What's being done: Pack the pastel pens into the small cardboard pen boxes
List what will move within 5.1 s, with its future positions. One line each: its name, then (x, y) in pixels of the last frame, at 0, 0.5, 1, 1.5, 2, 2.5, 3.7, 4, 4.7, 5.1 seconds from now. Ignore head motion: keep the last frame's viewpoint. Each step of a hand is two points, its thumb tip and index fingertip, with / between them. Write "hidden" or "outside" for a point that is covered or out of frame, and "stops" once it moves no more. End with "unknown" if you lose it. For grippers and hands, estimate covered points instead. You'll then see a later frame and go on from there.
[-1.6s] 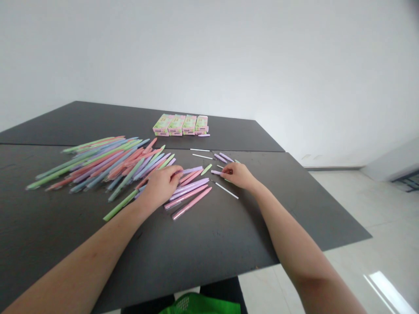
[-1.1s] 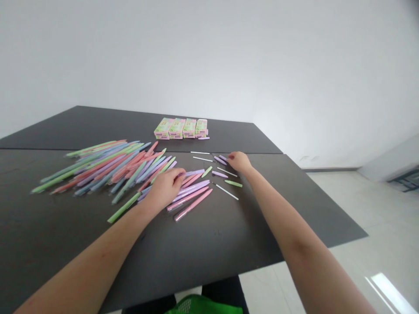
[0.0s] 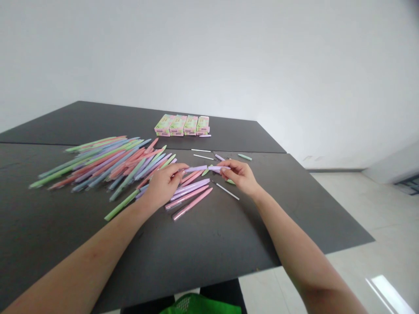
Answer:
purple pen barrel: (194, 169) (196, 171) (196, 171) (195, 170) (196, 172) (195, 172) (196, 173) (196, 172) (196, 171) (198, 177)
left hand: (183, 173)/(188, 168) (184, 174)/(190, 171) (183, 175)/(189, 171) (183, 173)/(188, 169) (183, 175)/(190, 172) (183, 174)/(189, 171) (184, 175)/(190, 172) (184, 175)/(190, 172) (183, 170)/(187, 164) (166, 168)/(167, 165)
right hand: (221, 170)/(218, 168) (220, 172)/(216, 170) (220, 167)/(221, 173) (222, 171)/(221, 166) (222, 166)/(223, 178) (221, 175)/(221, 169) (219, 168)/(221, 182) (217, 174)/(218, 171) (218, 172)/(220, 174) (219, 176)/(221, 177)

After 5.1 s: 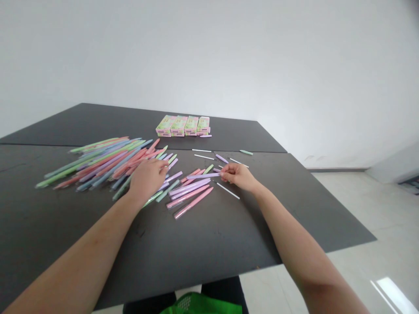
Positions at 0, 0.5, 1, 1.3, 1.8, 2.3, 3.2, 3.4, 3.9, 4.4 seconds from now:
purple pen barrel: hidden (169, 167) (174, 168) (176, 165) (196, 167) stops
purple pen cap: (222, 159) (222, 159) (221, 157) (220, 158) (217, 163) (220, 166) (221, 173) (219, 179) stops
left hand: (167, 168)/(169, 165) (170, 169)/(166, 169) (171, 170)/(168, 168) (173, 167)/(172, 167) (188, 172)/(190, 168) (190, 174)/(194, 171) stops
right hand: (219, 175)/(222, 176) (219, 179)/(219, 180) (225, 158)/(223, 159) (223, 159)/(223, 160) (221, 165)/(218, 164) (219, 168)/(216, 167) (222, 175)/(218, 174) (223, 175)/(219, 174) (224, 171)/(223, 171) (220, 172)/(216, 171)

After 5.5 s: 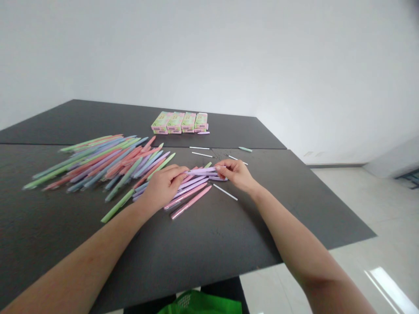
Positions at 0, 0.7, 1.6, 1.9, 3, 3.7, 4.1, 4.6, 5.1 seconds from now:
purple pen barrel: (196, 171) (195, 169) (196, 170) (196, 171) (195, 168) (200, 166) stops
purple pen barrel: hidden hidden hidden hidden hidden (152, 190) (171, 177) (177, 165) (182, 167)
left hand: (186, 174)/(191, 173) (185, 173)/(190, 172) (186, 174)/(190, 172) (186, 174)/(191, 172) (182, 169)/(186, 165) (161, 175)/(162, 174) (171, 180)/(168, 180) (175, 170)/(175, 171) (178, 167)/(178, 176)
right hand: (215, 168)/(214, 173) (219, 168)/(219, 167) (217, 166)/(220, 178) (218, 163)/(219, 179) (217, 167)/(218, 170) (222, 168)/(222, 171) (223, 166)/(222, 169) (222, 168)/(220, 170) (218, 145)/(212, 144)

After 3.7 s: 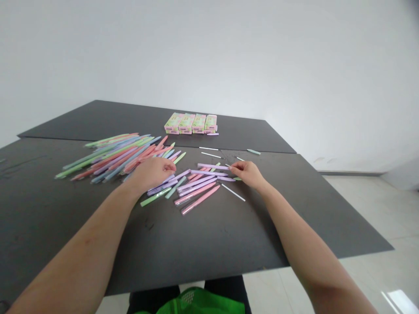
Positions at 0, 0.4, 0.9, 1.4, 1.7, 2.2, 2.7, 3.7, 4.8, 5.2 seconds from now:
purple pen barrel: (164, 185) (182, 174) (188, 163) (193, 165) (191, 165) (192, 164) (203, 167) (207, 173) stops
purple pen cap: (213, 134) (213, 134) (213, 134) (213, 134) (210, 133) (212, 141) (236, 155) (230, 170) (224, 172) (226, 172)
left hand: (173, 172)/(173, 171) (181, 177)/(178, 177) (186, 167)/(186, 169) (189, 165)/(189, 173) (186, 163)/(187, 170) (187, 162)/(188, 171) (199, 172)/(203, 171) (202, 176)/(208, 171) (200, 175)/(206, 172) (199, 174)/(205, 172)
right hand: (231, 168)/(230, 172) (231, 167)/(230, 170) (230, 169)/(228, 171) (226, 146)/(220, 145) (215, 136)/(211, 134) (217, 144)/(215, 143) (230, 160)/(233, 155) (223, 172)/(224, 172) (228, 170)/(229, 179) (227, 176)/(227, 170)

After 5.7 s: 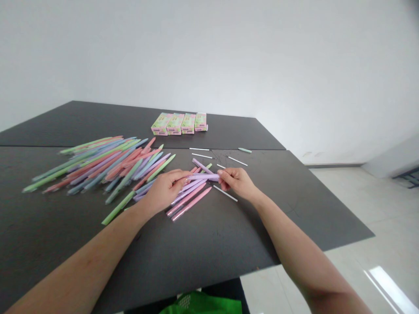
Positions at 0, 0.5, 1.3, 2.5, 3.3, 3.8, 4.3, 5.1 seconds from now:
purple pen barrel: (196, 177) (196, 177) (200, 169) (195, 162) stops
purple pen barrel: hidden hidden (156, 193) (181, 171) (184, 175) (190, 174) (191, 179) (194, 183)
purple pen cap: (214, 176) (214, 176) (216, 170) (211, 168) (211, 168) hidden hidden hidden
purple pen cap: hidden hidden hidden hidden (210, 134) (210, 163) (213, 176) (213, 180)
left hand: (188, 179)/(195, 175) (188, 179)/(195, 176) (166, 168)/(170, 169) (179, 173)/(181, 174) (184, 177)/(187, 178) (191, 178)/(197, 172) (193, 183)/(200, 174) (195, 187)/(205, 179)
right hand: (218, 172)/(220, 185) (216, 176)/(216, 178) (222, 168)/(222, 173) (219, 137)/(213, 132) (211, 136)/(209, 138) (213, 167)/(207, 163) (210, 179)/(208, 177) (208, 183)/(206, 180)

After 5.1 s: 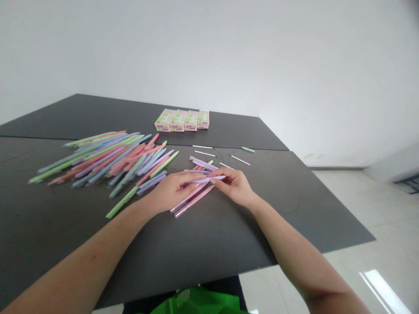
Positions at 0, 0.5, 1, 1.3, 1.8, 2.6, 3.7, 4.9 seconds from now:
purple pen barrel: (198, 181) (200, 183) (199, 180) (199, 181) (199, 181) (199, 181) (197, 172) (194, 172)
left hand: (198, 185)/(208, 177) (197, 185)/(209, 178) (193, 184)/(205, 175) (194, 184)/(206, 177) (194, 184)/(206, 176) (194, 184)/(206, 177) (176, 167)/(181, 163) (184, 174)/(182, 173)
right hand: (212, 181)/(209, 178) (211, 177)/(215, 191) (215, 177)/(216, 181) (217, 171)/(218, 188) (215, 176)/(217, 186) (215, 174)/(218, 188) (218, 170)/(220, 178) (217, 173)/(217, 175)

